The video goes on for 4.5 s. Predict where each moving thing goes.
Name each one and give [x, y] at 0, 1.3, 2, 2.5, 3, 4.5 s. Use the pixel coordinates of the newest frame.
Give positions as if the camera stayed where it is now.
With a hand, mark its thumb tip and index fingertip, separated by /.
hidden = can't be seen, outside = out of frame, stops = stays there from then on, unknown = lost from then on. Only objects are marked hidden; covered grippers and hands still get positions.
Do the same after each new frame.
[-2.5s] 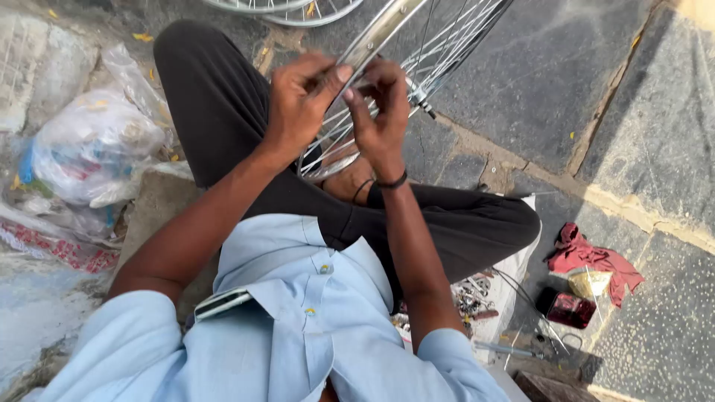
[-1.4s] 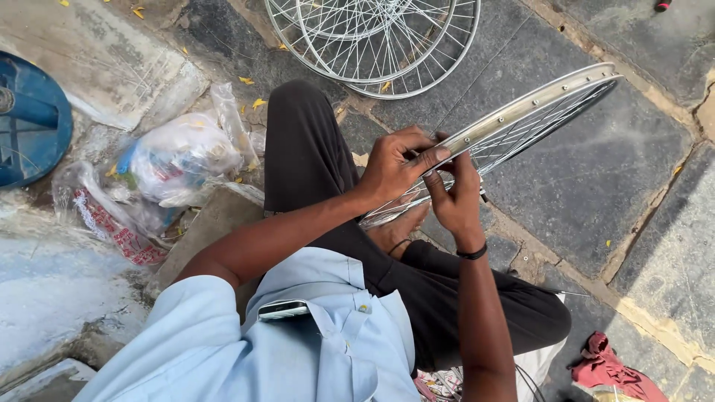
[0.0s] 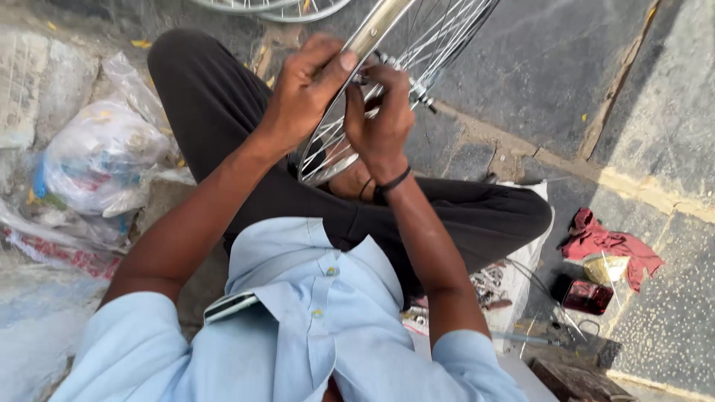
small metal spoke wrench: [360, 78] hidden hidden [391, 97] hidden hidden
left hand: [350, 56]/[358, 55] [332, 91]/[324, 95] [347, 95]/[354, 84] [353, 63]/[347, 83] [346, 90]/[340, 97] [355, 79]/[353, 89]
right hand: [352, 82]/[371, 73] [335, 110]/[348, 77] [353, 93]/[370, 86] [382, 114]/[402, 102] [353, 122]/[342, 87] [363, 121]/[375, 109]

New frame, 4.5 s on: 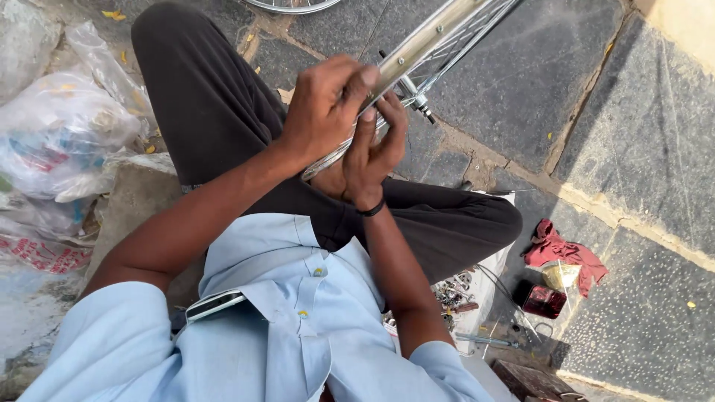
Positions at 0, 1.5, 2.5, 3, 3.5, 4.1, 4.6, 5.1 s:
silver spoked bicycle wheel: [413, 67] [383, 66] [426, 50] [430, 55] [419, 61] [434, 57] [423, 59] [427, 55]
left hand: [373, 66]/[365, 77] [360, 53]/[360, 50] [391, 59]/[381, 51] [394, 69]/[364, 84] [382, 62]/[378, 65] [399, 67]/[395, 62] [388, 63]/[355, 84] [377, 71]/[361, 69]
right hand: [368, 111]/[381, 100] [508, 136]/[527, 120] [368, 66]/[385, 59] [402, 80]/[419, 55] [371, 90]/[392, 75] [381, 73]/[395, 65] [389, 91]/[407, 71] [364, 95]/[379, 78]

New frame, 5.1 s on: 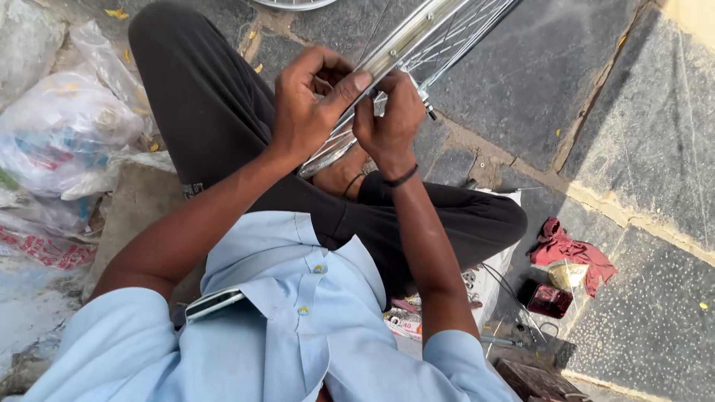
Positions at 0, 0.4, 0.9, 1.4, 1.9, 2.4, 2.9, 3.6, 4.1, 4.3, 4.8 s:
silver spoked bicycle wheel: [416, 56] [410, 52] [403, 55] [416, 54] [405, 59] [410, 58] [407, 60] [420, 64] [437, 62] [432, 61] [421, 53]
small metal spoke wrench: hidden hidden hidden hidden [389, 79] hidden hidden hidden [406, 102] hidden hidden
left hand: [365, 73]/[349, 71] [373, 114]/[367, 79] [375, 130]/[369, 80] [379, 120]/[361, 75] [380, 101]/[366, 74] [381, 102]/[372, 68] [386, 109]/[374, 66] [394, 127]/[394, 91] [401, 122]/[396, 80] [419, 90]/[415, 46] [390, 100]/[375, 57]
right hand: [356, 97]/[372, 79] [372, 95]/[395, 61] [344, 117]/[370, 98] [352, 99]/[372, 92] [389, 98]/[404, 78] [362, 89]/[382, 76] [355, 104]/[384, 96] [377, 124]/[408, 110] [392, 106]/[410, 91] [410, 103]/[413, 84] [395, 92]/[392, 53]

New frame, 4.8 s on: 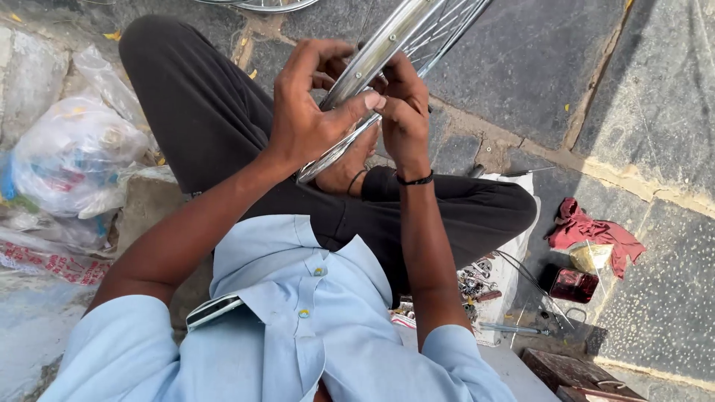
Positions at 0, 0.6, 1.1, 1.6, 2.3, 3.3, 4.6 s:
left hand: [372, 104]/[354, 61] [373, 100]/[356, 46] [378, 107]/[372, 69] [372, 103]/[353, 49] [393, 56]/[377, 29] [374, 106]/[370, 59] [381, 111]/[369, 78]
right hand: [379, 95]/[374, 55] [359, 84]/[387, 68] [345, 103]/[378, 86] [381, 87]/[390, 54] [410, 69]/[424, 54] [367, 80]/[389, 71] [359, 102]/[380, 89]

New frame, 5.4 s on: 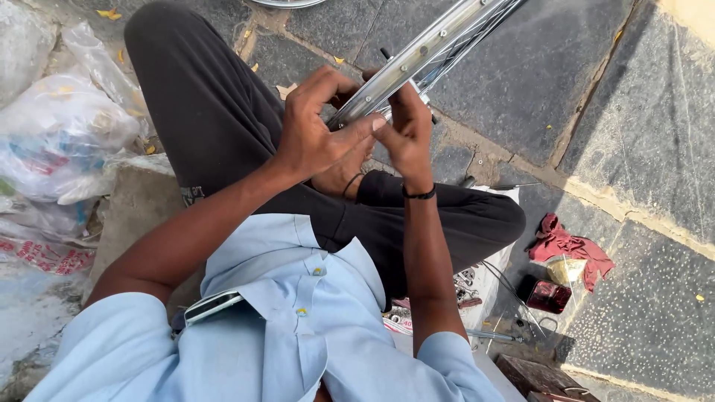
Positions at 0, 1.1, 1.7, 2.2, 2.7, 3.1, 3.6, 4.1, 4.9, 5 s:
left hand: [378, 123]/[363, 96] [389, 125]/[388, 81] [385, 125]/[371, 89] [390, 99]/[379, 72] [380, 122]/[369, 97] [382, 123]/[380, 92] [386, 123]/[382, 92] [394, 123]/[389, 95] [381, 123]/[364, 94] [387, 124]/[369, 90]
right hand: [373, 124]/[365, 79] [375, 114]/[393, 98] [360, 103]/[387, 96] [396, 108]/[417, 92] [374, 118]/[385, 70] [364, 126]/[393, 109] [364, 129]/[395, 113] [361, 119]/[393, 108] [376, 114]/[368, 71] [367, 111]/[386, 71]

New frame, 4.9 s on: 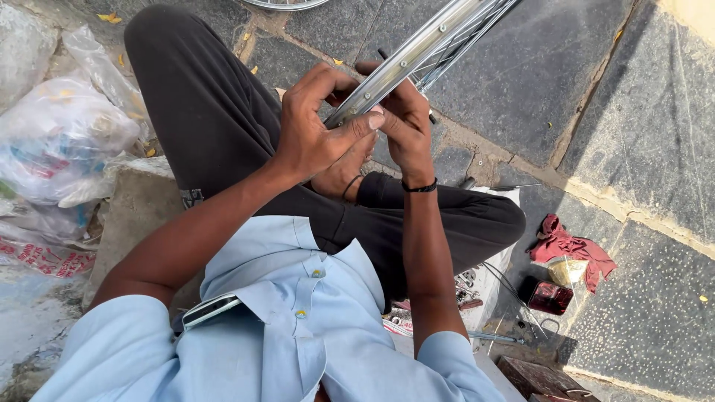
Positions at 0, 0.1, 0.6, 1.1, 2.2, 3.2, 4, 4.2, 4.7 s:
silver spoked bicycle wheel: [420, 58] [424, 62] [407, 64] [416, 57] [420, 53] [412, 54] [412, 57] [405, 54] [428, 63]
left hand: [379, 123]/[362, 94] [385, 124]/[366, 90] [378, 118]/[369, 71] [383, 112]/[375, 83] [382, 115]/[368, 82] [376, 110]/[359, 75] [383, 112]/[370, 67] [381, 110]/[379, 68] [392, 112]/[379, 68]
right hand: [374, 114]/[366, 71] [366, 111]/[384, 71] [368, 108]/[386, 78] [372, 99]/[395, 49] [373, 103]/[382, 64] [359, 101]/[375, 71] [343, 104]/[374, 101] [393, 100]/[403, 83] [368, 105]/[391, 92]

